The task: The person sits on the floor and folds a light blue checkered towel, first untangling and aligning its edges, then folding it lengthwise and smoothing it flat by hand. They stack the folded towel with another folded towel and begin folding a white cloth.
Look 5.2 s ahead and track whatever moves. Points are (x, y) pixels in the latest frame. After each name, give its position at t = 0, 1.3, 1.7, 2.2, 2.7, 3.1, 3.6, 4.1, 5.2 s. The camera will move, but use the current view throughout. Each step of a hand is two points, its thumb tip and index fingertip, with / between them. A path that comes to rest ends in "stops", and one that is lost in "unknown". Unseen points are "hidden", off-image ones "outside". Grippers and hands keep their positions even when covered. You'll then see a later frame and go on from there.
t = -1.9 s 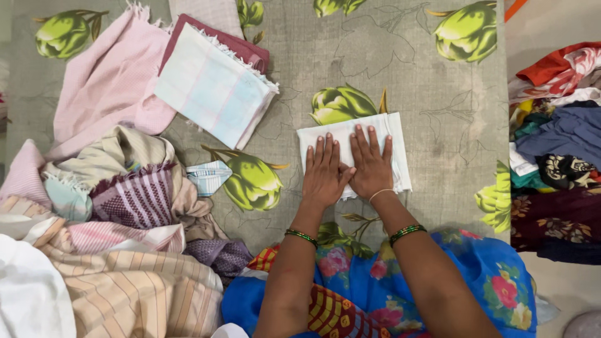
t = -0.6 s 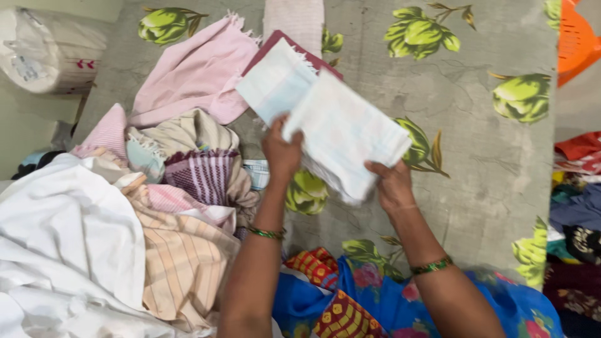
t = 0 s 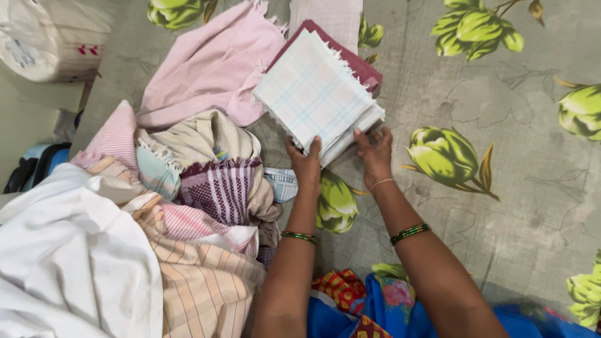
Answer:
light blue checkered towel: (315, 92) (318, 85) (339, 91) stops
pale blue and pink fringed towel: (362, 127) (364, 104) hidden hidden hidden hidden hidden hidden hidden
white cloth: (75, 258) (75, 258) (75, 258) (75, 258) (75, 258) (100, 270) (340, 190) (408, 213) (407, 208)
left hand: (318, 139)/(286, 141) (326, 127)/(318, 126) (325, 151)/(313, 144) (326, 245)/(296, 214) outside (161, 299)/(115, 286) (408, 334)/(409, 320) (388, 269)/(386, 229) (402, 230)/(404, 212)
right hand: (355, 133)/(380, 127) (354, 116)/(377, 91) (369, 160)/(374, 153) (318, 222)/(310, 216) outside outside/(201, 305) (508, 186)/(467, 163) (539, 213)/(531, 206) outside

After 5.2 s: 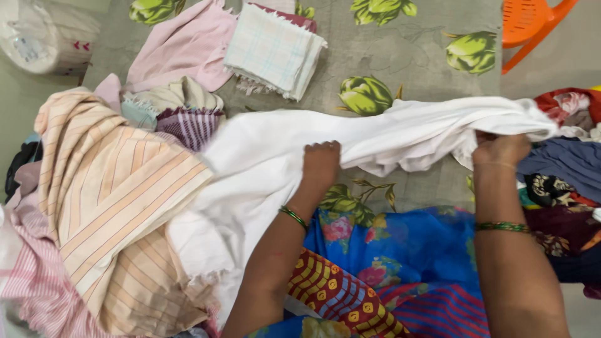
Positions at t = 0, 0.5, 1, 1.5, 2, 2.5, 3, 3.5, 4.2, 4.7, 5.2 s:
white cloth: (338, 146) (385, 136) (383, 129) (382, 137) (388, 138) (400, 144) (392, 151) (402, 162) (410, 154) (403, 160) (390, 158)
left hand: (333, 159)/(333, 145) (321, 125)/(316, 92) (346, 151)/(347, 135) (369, 147)/(370, 138) (311, 126)/(310, 117) (366, 152)/(368, 140) (345, 166)/(328, 158) (332, 190)/(329, 172) (353, 190)/(363, 154) (358, 162)/(337, 165) (321, 139)/(317, 134)
right hand: (519, 109)/(512, 106) (500, 122)/(523, 116) (374, 161)/(377, 160) (396, 141)/(389, 141) (502, 112)/(502, 105) (366, 156)/(368, 139) (403, 138)/(407, 127) (417, 176)/(422, 150) (391, 189)/(393, 168) (416, 160)/(423, 143) (416, 159)/(422, 151)

